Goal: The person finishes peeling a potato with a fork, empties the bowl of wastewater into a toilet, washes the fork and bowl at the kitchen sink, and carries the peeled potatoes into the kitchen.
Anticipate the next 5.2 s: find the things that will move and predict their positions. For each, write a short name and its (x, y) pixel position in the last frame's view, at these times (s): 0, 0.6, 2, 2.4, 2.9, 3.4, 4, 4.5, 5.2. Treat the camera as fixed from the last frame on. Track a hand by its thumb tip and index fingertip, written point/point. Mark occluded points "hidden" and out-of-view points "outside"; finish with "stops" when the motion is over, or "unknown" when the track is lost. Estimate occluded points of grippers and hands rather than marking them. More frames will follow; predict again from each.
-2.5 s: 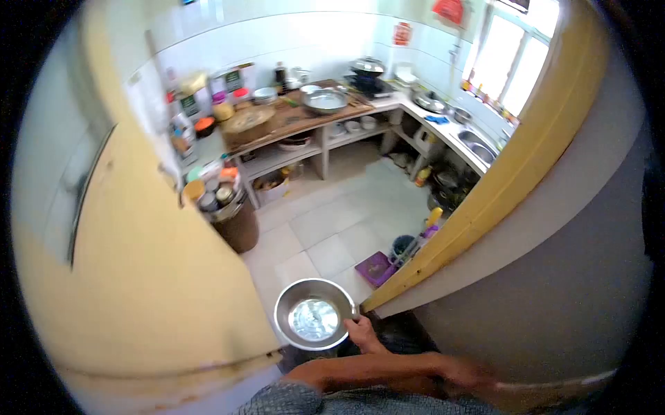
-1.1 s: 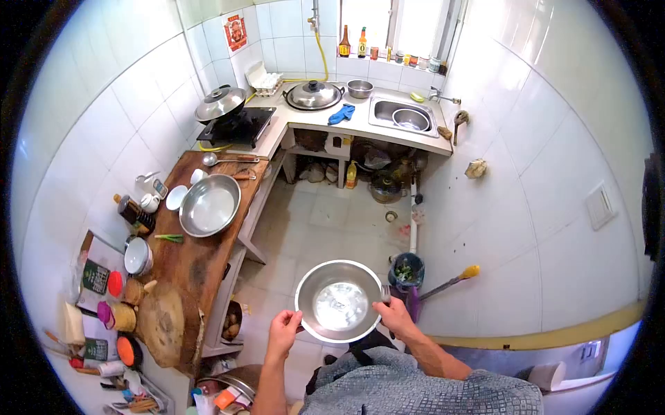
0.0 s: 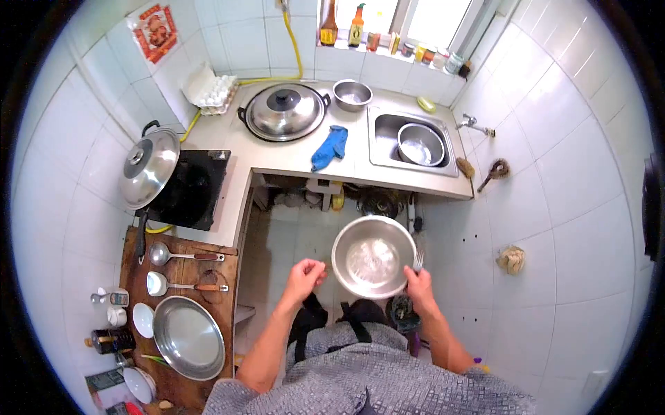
large steel bowl: (373, 256) (367, 178) (350, 156) stops
metal fork: (418, 264) (398, 184) (354, 152) (358, 161) (352, 180) (338, 189) (338, 171) (341, 156) (341, 155)
left hand: (322, 265)/(322, 269) (327, 191)/(326, 195) (351, 155)/(348, 157) (352, 158)/(352, 155) (339, 156)/(343, 161) (323, 167)/(331, 174) (336, 153)/(334, 154) (352, 150)/(342, 145) (355, 150)/(345, 144)
right hand: (406, 269)/(402, 271) (390, 185)/(387, 188) (359, 160)/(356, 150) (361, 166)/(358, 154) (367, 156)/(366, 168) (369, 157)/(364, 161) (358, 149)/(356, 153) stops

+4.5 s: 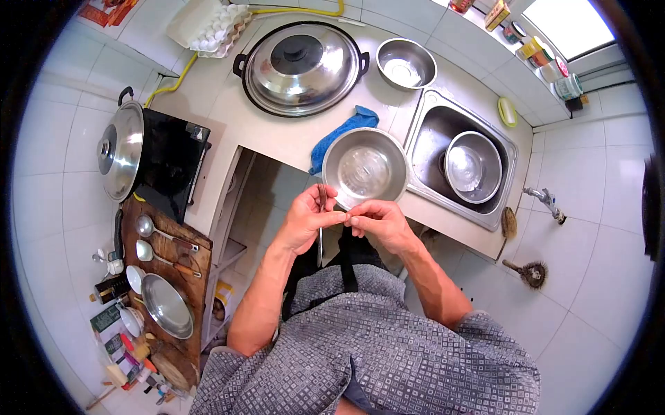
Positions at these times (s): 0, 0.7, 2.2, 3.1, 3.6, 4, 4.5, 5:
metal fork: (321, 223) (318, 227) (253, 298) (224, 364) (224, 355) (229, 337) (261, 307) (331, 244)
left hand: (343, 216)/(334, 196) (343, 223)/(336, 203) (246, 282)/(252, 278) (209, 356)/(209, 346) (206, 344)/(208, 336) (211, 315)/(217, 310) (254, 289)/(257, 277) (343, 208)/(352, 209)
right hand: (354, 219)/(350, 218) (355, 217)/(348, 218) (398, 272)/(400, 263) (335, 256)/(337, 256) (359, 270)/(357, 267) (377, 305)/(378, 301) (386, 333)/(387, 330) (423, 296)/(421, 294)

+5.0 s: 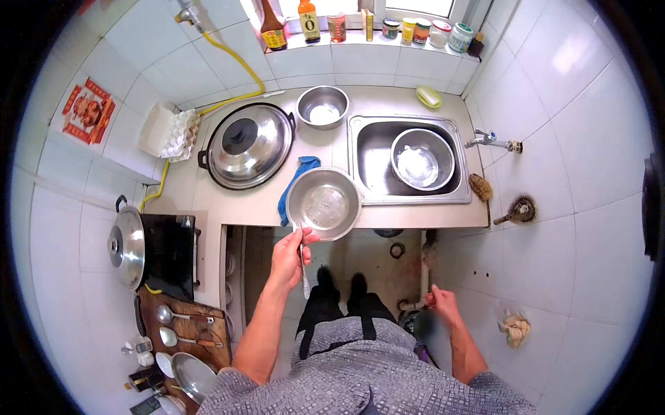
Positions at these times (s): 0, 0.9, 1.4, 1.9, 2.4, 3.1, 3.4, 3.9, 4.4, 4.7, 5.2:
metal fork: (302, 265) (313, 213) (319, 208) (326, 223) (330, 221) (320, 210) (316, 222) (315, 216) (321, 208) (330, 217) (314, 289)
small steel bowl: (322, 107) (321, 106) (329, 125) (337, 167) (336, 162) (318, 159) (323, 148) (328, 121) stops
left hand: (299, 232)/(310, 231) (315, 189)/(321, 188) (319, 184)/(324, 182) (327, 189)/(332, 189) (332, 191)/(336, 188) (323, 171)/(326, 173) (323, 186)/(329, 191) (318, 184)/(324, 182) (316, 186)/(320, 181) (319, 198)/(323, 195) (297, 269)/(292, 259)
right hand: (430, 292)/(429, 292) (328, 118)/(327, 129) (349, 138)/(344, 144) (365, 181)/(367, 176) (366, 175)/(370, 160) (353, 167)/(357, 148) (354, 159)/(357, 144) (339, 137)/(335, 143) (354, 150)/(351, 161) (371, 207)/(367, 215) (349, 248)/(351, 257)

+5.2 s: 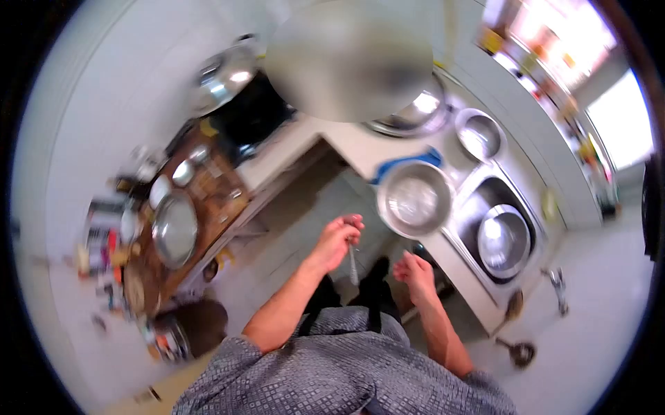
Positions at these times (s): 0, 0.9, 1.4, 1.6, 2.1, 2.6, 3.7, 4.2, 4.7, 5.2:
metal fork: (352, 259) (223, 374) (178, 359) (154, 336) (104, 309) (101, 301) hidden hidden hidden hidden
left hand: (356, 232)/(359, 220) (215, 371)/(210, 366) (251, 400)/(248, 406) (253, 396)/(254, 400) (249, 398)/(253, 400) (246, 399)/(248, 401) (221, 390)/(231, 394) outside outside outside
right hand: (407, 255)/(399, 262) (220, 375)/(223, 376) (182, 360)/(186, 360) (158, 340)/(160, 340) (106, 313)/(106, 312) (102, 304)/(102, 302) (147, 348)/(149, 345) outside outside outside

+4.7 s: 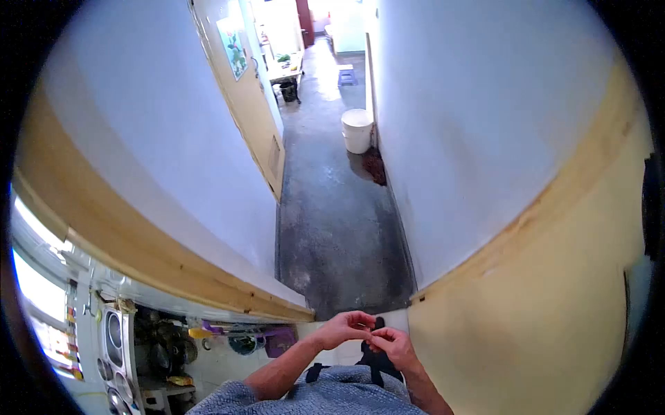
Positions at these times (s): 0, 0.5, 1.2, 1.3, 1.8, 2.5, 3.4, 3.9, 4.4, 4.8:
left hand: (368, 335)/(373, 322) (344, 222)/(341, 217) (335, 112)/(338, 113) (331, 100)/(333, 101) (310, 73)/(310, 74) (288, 85)/(286, 86) (288, 62)/(286, 68) (290, 60)/(290, 65) (292, 65)/(291, 71) (286, 64)/(288, 67)
right hand: (373, 337)/(371, 336) (351, 222)/(346, 226) (342, 112)/(339, 116) (337, 102)/(335, 105) (316, 71)/(313, 73) (319, 57)/(317, 59) (313, 46)/(316, 49) (299, 50)/(299, 51) (290, 63)/(289, 64) (289, 63)/(289, 64)

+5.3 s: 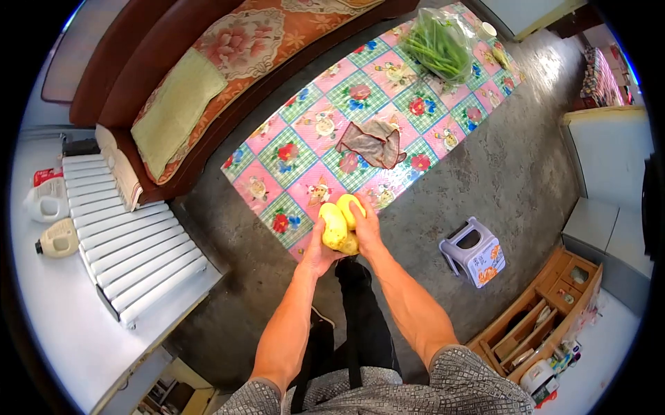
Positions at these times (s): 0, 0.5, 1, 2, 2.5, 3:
large peeled potato: (332, 225) (273, 311) (221, 405) (181, 413) (172, 413) outside
peeled potato: (348, 243) (299, 325) (246, 405) (184, 405) (172, 405) (170, 410)
peeled potato: (350, 209) (302, 282) (223, 383) (178, 401) (169, 402) (170, 410)
left hand: (319, 218)/(342, 217) (256, 322)/(278, 299) (212, 413)/(220, 396) outside/(182, 410) outside/(172, 411) outside
right hand: (351, 204)/(353, 195) (296, 302)/(300, 276) (214, 401)/(213, 388) (172, 407)/(175, 403) (164, 406)/(171, 406) (164, 411)/(170, 414)

